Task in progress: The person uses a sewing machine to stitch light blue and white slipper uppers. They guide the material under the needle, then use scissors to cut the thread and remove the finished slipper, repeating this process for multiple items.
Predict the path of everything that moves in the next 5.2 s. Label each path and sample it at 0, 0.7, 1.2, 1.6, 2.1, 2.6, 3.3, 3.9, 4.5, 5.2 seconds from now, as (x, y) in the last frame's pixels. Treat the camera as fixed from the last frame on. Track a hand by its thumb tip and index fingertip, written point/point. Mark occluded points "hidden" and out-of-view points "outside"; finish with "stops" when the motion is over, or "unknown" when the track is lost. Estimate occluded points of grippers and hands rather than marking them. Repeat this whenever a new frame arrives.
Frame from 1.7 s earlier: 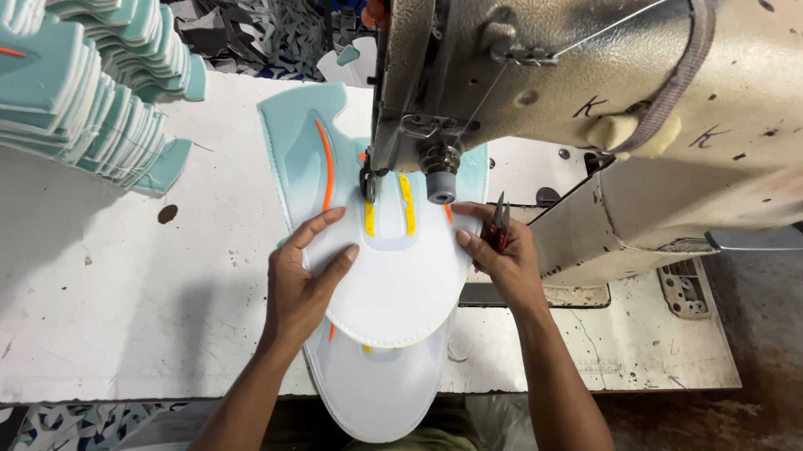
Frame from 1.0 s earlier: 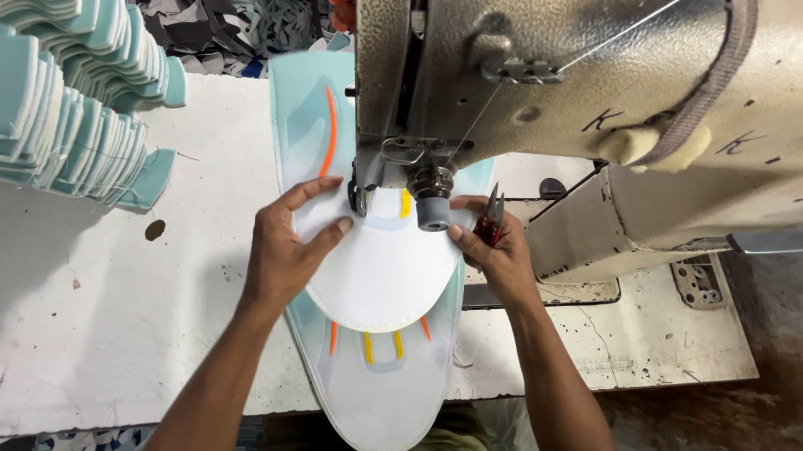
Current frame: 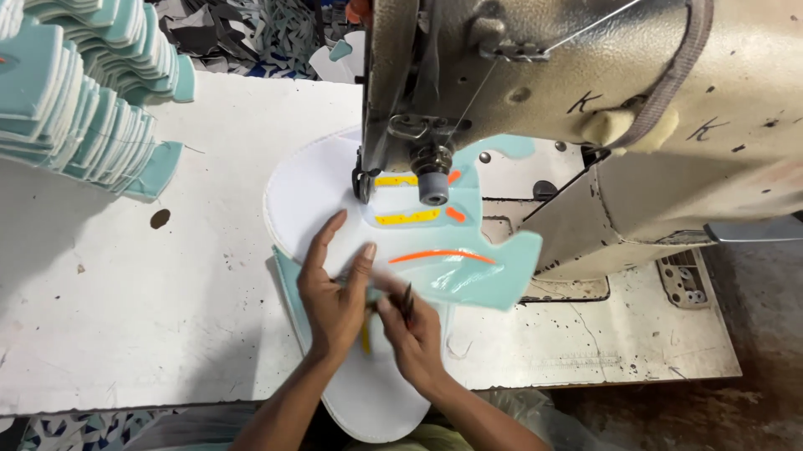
light blue and white slipper upper: (399, 213) (394, 222) (390, 247) (388, 239) (387, 226) (383, 210) stops
light blue and white slipper upper: (374, 363) (374, 363) (374, 363) (374, 363) (374, 363) (374, 363) (385, 388) (393, 430) (385, 342) (387, 289)
red-handled thread scissors: (406, 302) (490, 154) (511, 242) (511, 255) (508, 242) (521, 265) (474, 345) (504, 375) (511, 325) (503, 297)
left hand: (369, 249)/(343, 215) (347, 211)/(347, 170) (347, 184)/(330, 125) (328, 250)/(309, 207) (328, 222)/(309, 183) (242, 257)/(253, 245) (349, 362)/(300, 327) outside/(342, 408) (331, 314)/(312, 275) (335, 262)/(318, 221)
right hand: (390, 304)/(385, 281) (475, 168)/(488, 160) (472, 249)/(476, 243) (473, 255)/(475, 249) (469, 236)/(472, 234) (492, 265)/(497, 264) (450, 348)/(465, 323) (477, 385)/(472, 366) (464, 324)/(462, 311) (455, 292)/(449, 294)

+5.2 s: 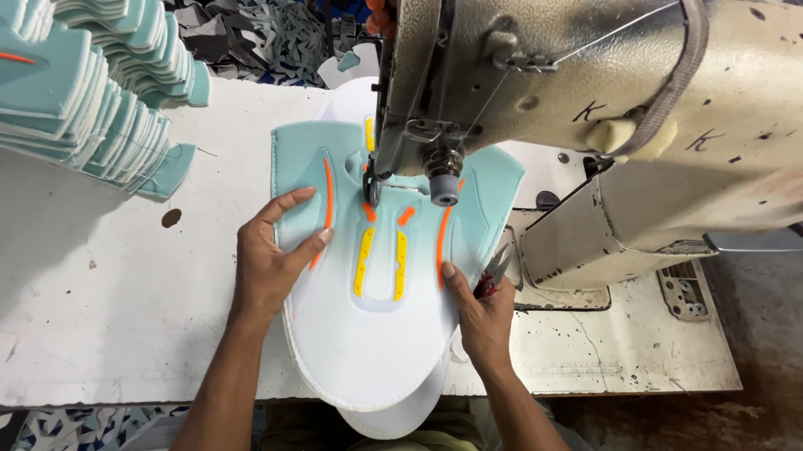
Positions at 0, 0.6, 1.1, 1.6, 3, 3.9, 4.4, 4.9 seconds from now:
light blue and white slipper upper: (355, 105) (355, 105) (353, 137) (340, 91) (333, 72) hidden hidden hidden
light blue and white slipper upper: (380, 263) (381, 246) (386, 233) (386, 233) (386, 233) (392, 233) (393, 208) (397, 193)
red-handled thread scissors: (493, 273) (495, 235) (514, 223) (452, 208) (542, 205) (500, 220) (497, 186) (498, 180)
left hand: (330, 235)/(314, 195) (319, 217)/(281, 173) (275, 156)/(292, 158) (294, 104)/(317, 102) (272, 109)/(189, 88) (370, 263)/(354, 227) (374, 222)/(359, 189) (379, 198)/(365, 166)
right hand: (447, 267)/(441, 272) (449, 231)/(447, 241) (500, 242)/(504, 236) (445, 227)/(457, 200) (503, 207)/(519, 184) (459, 231)/(458, 206) (460, 196)/(460, 174) (464, 187)/(467, 168)

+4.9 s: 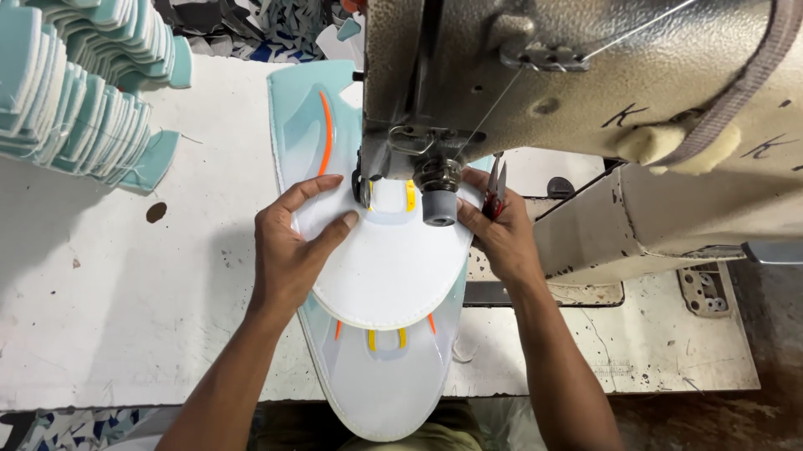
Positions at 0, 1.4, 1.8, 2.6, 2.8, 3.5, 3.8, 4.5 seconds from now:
light blue and white slipper upper: (383, 200) (395, 235) (398, 239) (380, 257) (375, 253) (376, 217) (336, 141) (336, 141)
red-handled thread scissors: (494, 192) (521, 277) (500, 160) (517, 287) (513, 288) (515, 223) (523, 255) (486, 367)
left hand: (354, 219)/(339, 180) (363, 261)/(338, 216) (357, 245)/(344, 198) (318, 276)/(303, 217) (313, 267)/(297, 216) (317, 217)/(291, 172) (232, 251)/(235, 239) (328, 402)/(289, 366)
right hand: (454, 202)/(459, 176) (499, 263)/(495, 242) (476, 164)/(490, 150) (475, 286)/(477, 273) (470, 282)/(471, 268) (470, 224)/(472, 211) (500, 247)/(495, 261) (444, 383)/(462, 356)

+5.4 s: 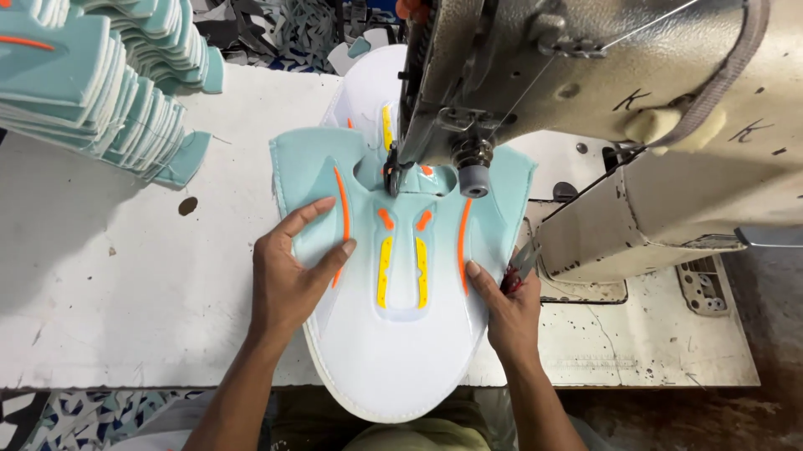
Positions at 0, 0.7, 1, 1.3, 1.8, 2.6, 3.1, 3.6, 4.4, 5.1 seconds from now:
light blue and white slipper upper: (373, 106) (373, 106) (373, 106) (363, 116) (343, 15) hidden hidden hidden hidden hidden
light blue and white slipper upper: (399, 272) (408, 217) (411, 217) (409, 210) (409, 210) (409, 210) (414, 202) (413, 181) (428, 199) (431, 216)
red-handled thread scissors: (518, 269) (520, 210) (519, 198) (515, 198) (528, 203) (551, 212) (522, 193) (516, 171) (455, 282) (558, 199)
left hand: (352, 246)/(333, 204) (355, 201)/(336, 164) (335, 188)/(285, 142) (292, 154)/(299, 149) (284, 52)/(315, 54) (295, 198)/(269, 155) (383, 239)/(372, 203) (385, 204)/(372, 165) (350, 175)/(254, 120) (387, 222)/(371, 177)
right hand: (470, 264)/(473, 245) (473, 206)/(474, 198) (474, 198)/(475, 199) (503, 216)/(508, 200) (459, 145)/(462, 144) (509, 220)/(519, 176) (478, 204)/(478, 175) (477, 180)/(480, 157) (431, 273)/(434, 236) (523, 176)/(530, 159)

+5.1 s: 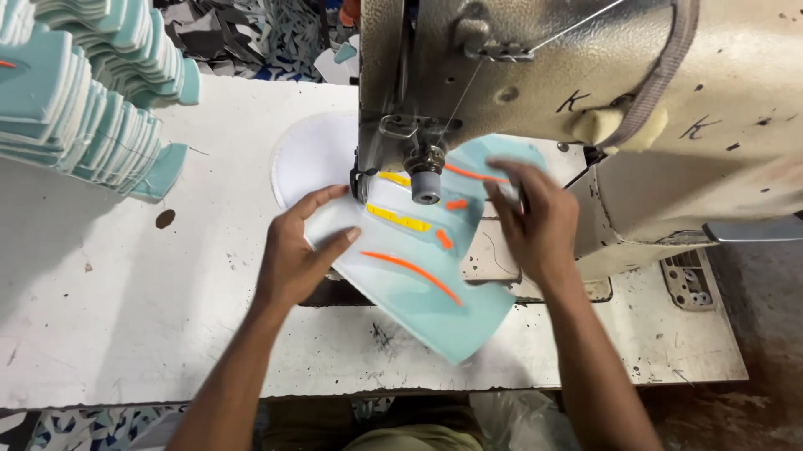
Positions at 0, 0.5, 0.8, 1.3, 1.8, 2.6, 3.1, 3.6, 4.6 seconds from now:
light blue and white slipper upper: (401, 223) (393, 251) (381, 241) (377, 219) (374, 183) (368, 153) stops
light blue and white slipper upper: hidden hidden hidden hidden hidden outside outside (35, 19) (26, 216)
stack of slipper uppers: (78, 103) (78, 103) (78, 103) (78, 103) (78, 103) (78, 103) outside outside outside
red-handled thread scissors: (522, 203) (515, 240) (506, 252) (502, 227) (483, 318) (209, 198) (171, 152) (191, 154) (231, 240)
left hand: (356, 231)/(340, 187) (326, 220)/(289, 161) (321, 246)/(305, 203) (316, 212)/(299, 176) (313, 183)/(296, 142) (39, 187)/(4, 188) outside outside (53, 376)/outside
right hand: (487, 181)/(494, 164) (476, 241)/(482, 227) (465, 249)/(473, 234) (462, 224)/(469, 211) (460, 313)/(463, 307) (211, 210)/(195, 183) (175, 170)/(162, 141) (190, 164)/(186, 130) (227, 258)/(206, 248)

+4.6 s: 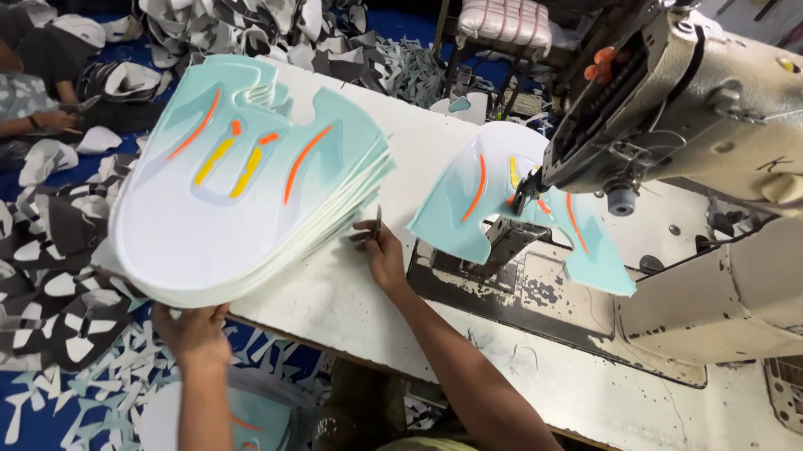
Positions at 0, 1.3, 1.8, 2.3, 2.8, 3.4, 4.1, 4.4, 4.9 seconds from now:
light blue and white slipper upper: (517, 194) (517, 194) (517, 194) (517, 194) (517, 194) (517, 194) (505, 96) (516, 83) (504, 121)
light blue and white slipper upper: (236, 165) (477, 416) (541, 305) (558, 284) (566, 262) (584, 244) stops
stack of slipper uppers: (251, 188) (273, 222) stops
red-handled thread scissors: (378, 225) (573, 441) (645, 334) (664, 316) (671, 282) (657, 274) (673, 278) (681, 280) (693, 283)
left hand: (216, 293)/(165, 292) (431, 430)/(413, 396) (498, 277)/(494, 258) (509, 252)/(501, 233) (511, 228)/(503, 213) (447, 213)/(443, 210) (453, 150)/(465, 153) (469, 143)/(477, 144) (443, 158)/(416, 147)
right hand: (370, 240)/(357, 227) (535, 432)/(551, 399) (604, 323)/(610, 331) (632, 304)/(622, 306) (633, 272)/(620, 276) (637, 266)/(625, 280) (605, 209)/(610, 219) (577, 198)/(579, 203) (676, 265)/(664, 266)

